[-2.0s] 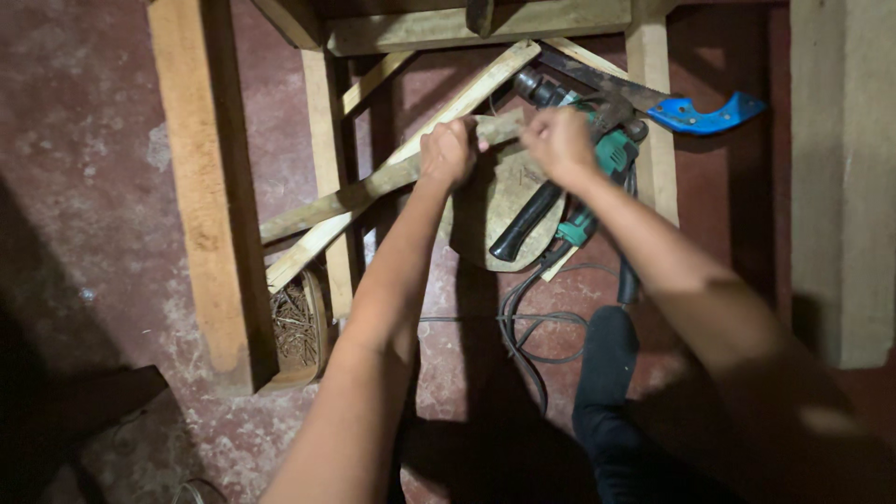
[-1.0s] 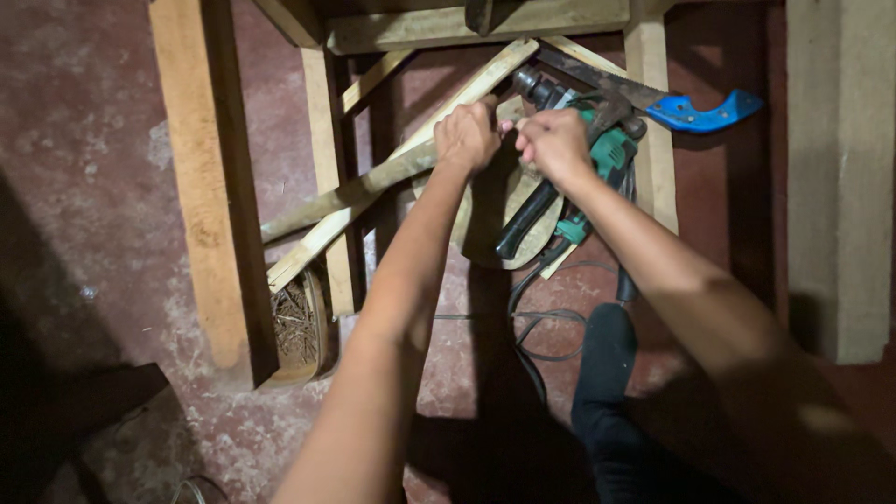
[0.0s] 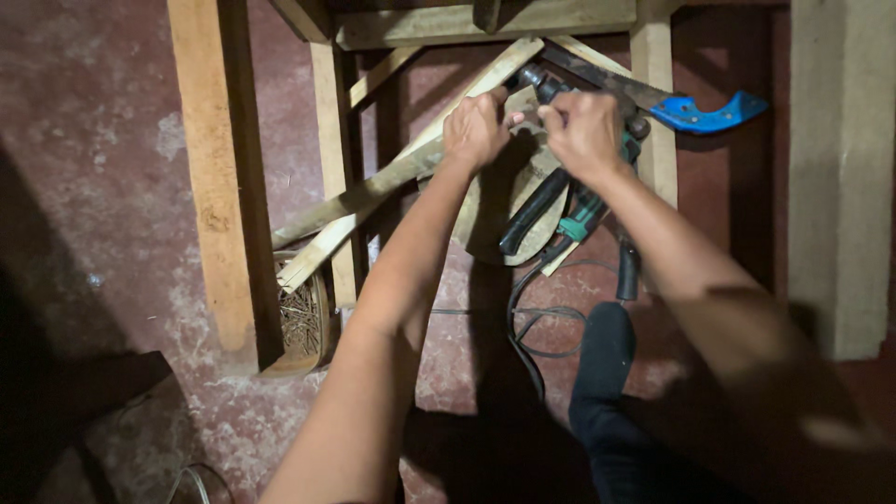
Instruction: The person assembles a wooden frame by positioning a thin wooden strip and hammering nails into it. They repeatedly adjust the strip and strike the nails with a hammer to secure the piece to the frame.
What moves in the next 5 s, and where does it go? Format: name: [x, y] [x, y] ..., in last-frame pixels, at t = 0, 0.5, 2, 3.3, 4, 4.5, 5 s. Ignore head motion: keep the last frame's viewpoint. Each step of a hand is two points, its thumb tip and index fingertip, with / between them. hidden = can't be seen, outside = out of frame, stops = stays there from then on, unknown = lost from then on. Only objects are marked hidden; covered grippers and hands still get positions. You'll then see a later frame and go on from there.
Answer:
weathered darker wooden strip: [393, 175] [391, 172] [371, 190] [460, 138] [544, 115] [577, 91] [559, 95]
left hand: [521, 114]/[504, 104] [518, 122]/[504, 111] [478, 179]/[487, 130] [439, 166]/[449, 124] [508, 146]/[517, 106] [485, 161]/[483, 123] [454, 167]/[460, 132]
right hand: [539, 108]/[547, 117] [531, 124]/[539, 129] [560, 150]/[557, 142] [645, 84]/[631, 99] [591, 87]/[582, 96] [598, 79]/[594, 84] [541, 101]/[537, 108]

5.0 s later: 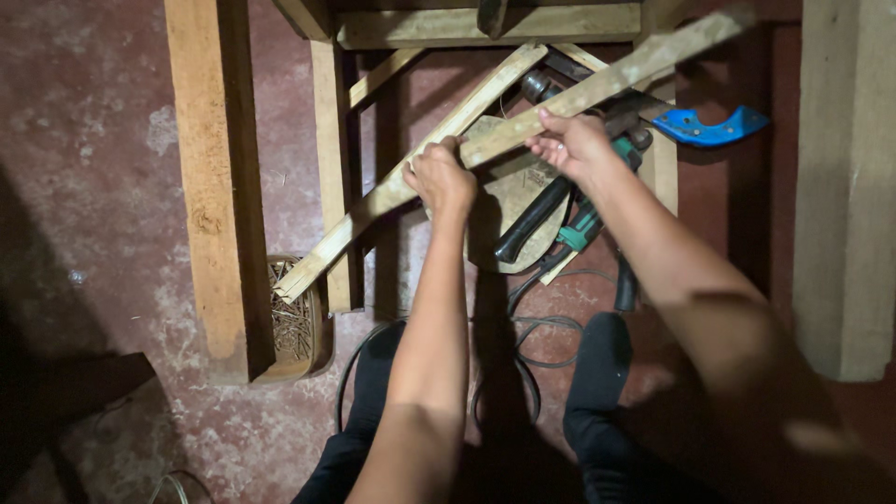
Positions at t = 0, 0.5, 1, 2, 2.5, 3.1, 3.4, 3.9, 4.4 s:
weathered darker wooden strip: [560, 108] [564, 111] [536, 113] [535, 112] [529, 130] [536, 152] [536, 151] [509, 142] [506, 149]
pale wooden strip: [409, 172] [409, 172] [409, 172] [409, 172] [409, 172] [409, 172] [414, 175] [478, 152] [516, 154]
left hand: [453, 176]/[461, 141] [472, 151]/[494, 127] [484, 127]/[480, 107] [470, 135]/[461, 115] [480, 160]/[471, 143] [437, 132]/[429, 116] [419, 157]/[420, 142] [480, 153]/[487, 108] [508, 158]/[519, 125]
right hand: [542, 112]/[538, 119] [584, 79]/[575, 92] [563, 92]/[546, 107] [565, 121]/[558, 102] [567, 92]/[563, 97] [571, 131]/[564, 117] [570, 139]/[566, 123] [542, 138]/[535, 120] [582, 116]/[564, 112]

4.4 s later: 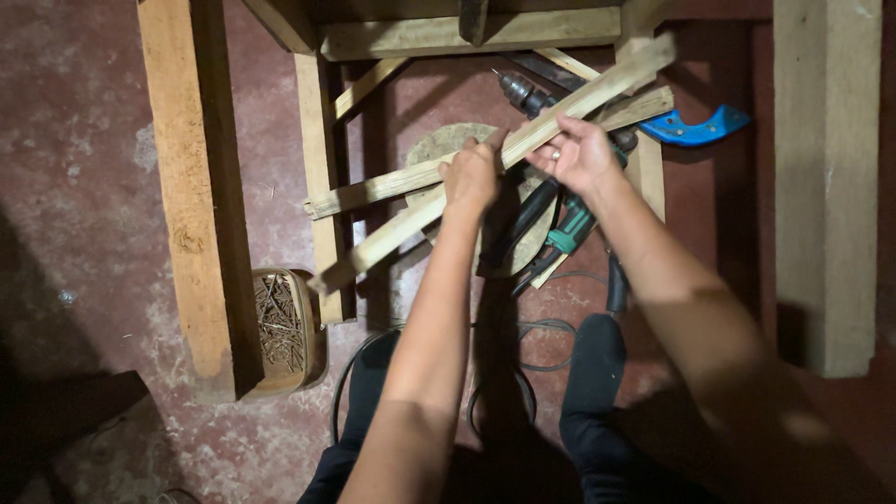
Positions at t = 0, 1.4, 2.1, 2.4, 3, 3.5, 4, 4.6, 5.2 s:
weathered darker wooden strip: [490, 154] [441, 118] [432, 119] stops
pale wooden strip: [497, 160] [528, 160] [520, 145] [515, 135] [438, 179] [431, 193] [415, 184] [387, 202] [381, 202]
claw hammer with black handle: [547, 190] [547, 190] [547, 190] [547, 190] [547, 190] [547, 190] [547, 190] [580, 198] [574, 190]
left hand: [492, 163]/[503, 130] [419, 128]/[425, 123] [465, 127]/[457, 113] [507, 172]/[496, 123] [444, 189]/[453, 158] [459, 205]/[439, 171] [445, 156]/[461, 139] [434, 168]/[438, 151] [430, 163]/[440, 152]
right hand: [565, 120]/[547, 116] [586, 122]/[578, 119] [580, 106]/[570, 106] [569, 95]/[559, 96] [606, 108]/[596, 112] [596, 131]/[600, 121] [558, 162]/[572, 171] [572, 171]/[570, 175] [549, 162]/[557, 167]

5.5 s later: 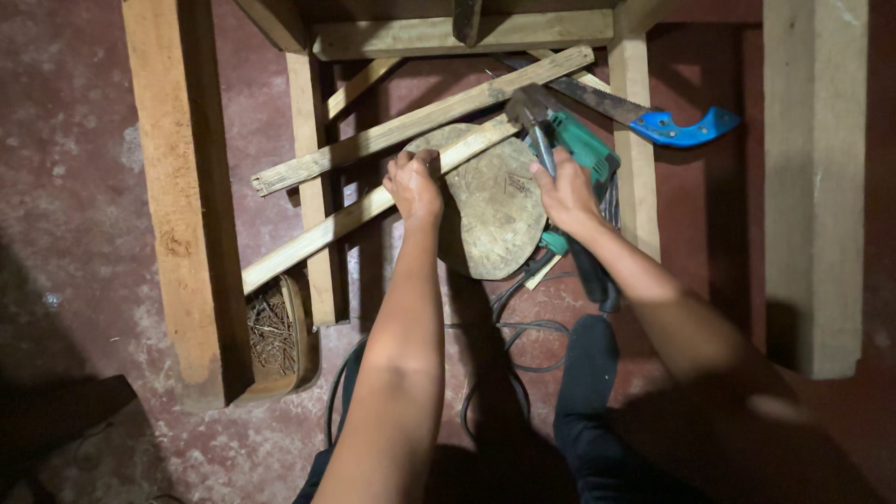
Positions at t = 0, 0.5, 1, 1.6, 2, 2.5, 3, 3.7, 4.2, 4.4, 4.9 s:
claw hammer with black handle: [563, 193] [560, 190] [563, 188] [562, 189] [561, 192] [559, 196] [561, 194] [560, 192] [565, 191] [575, 177] [565, 201]
right hand: [534, 164]/[546, 167] [534, 159]/[551, 152] [535, 152]/[552, 148] [535, 157]/[553, 153] [536, 161]/[555, 156] [533, 167]/[547, 166] [535, 165]/[554, 161] [534, 166]/[552, 160] [540, 164]/[556, 154] [550, 155]/[555, 145] [540, 173]/[559, 165]

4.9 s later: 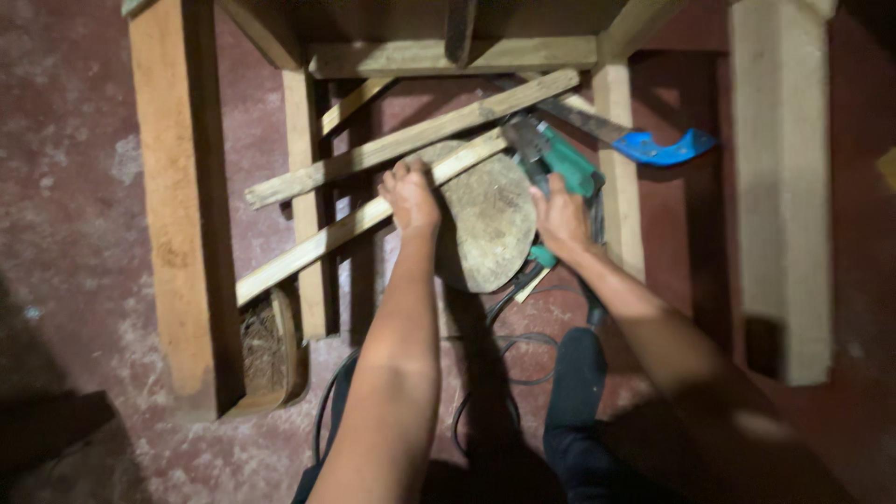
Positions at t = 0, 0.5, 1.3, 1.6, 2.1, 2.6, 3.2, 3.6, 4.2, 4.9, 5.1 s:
claw hammer with black handle: [557, 214] [558, 213] [554, 203] [556, 203] [551, 209] [555, 209] [563, 198] [559, 204] [555, 208] [566, 195] [556, 208]
right hand: [533, 188]/[551, 180] [533, 185]/[548, 181] [528, 175]/[546, 168] [532, 174]/[549, 170] [528, 180]/[543, 178] [530, 181]/[550, 174] [537, 167]/[544, 161] [535, 177]/[552, 174] [530, 182]/[549, 180] [544, 165]/[556, 150] [532, 178]/[549, 177]

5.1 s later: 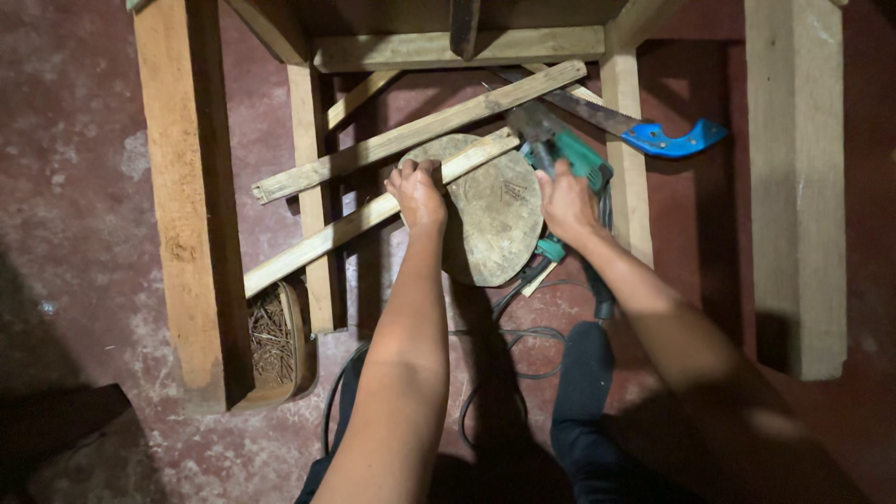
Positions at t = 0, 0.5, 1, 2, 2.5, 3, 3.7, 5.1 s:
claw hammer with black handle: [563, 202] [559, 207] [568, 202] [572, 194] [565, 204] [571, 191] [561, 215] [531, 233]
right hand: [538, 171]/[555, 171] [535, 177]/[553, 175] [540, 170]/[554, 159] [544, 166]/[558, 157] [540, 177]/[558, 179] [545, 163]/[558, 155] [533, 205]/[546, 205] [513, 186]/[473, 154]

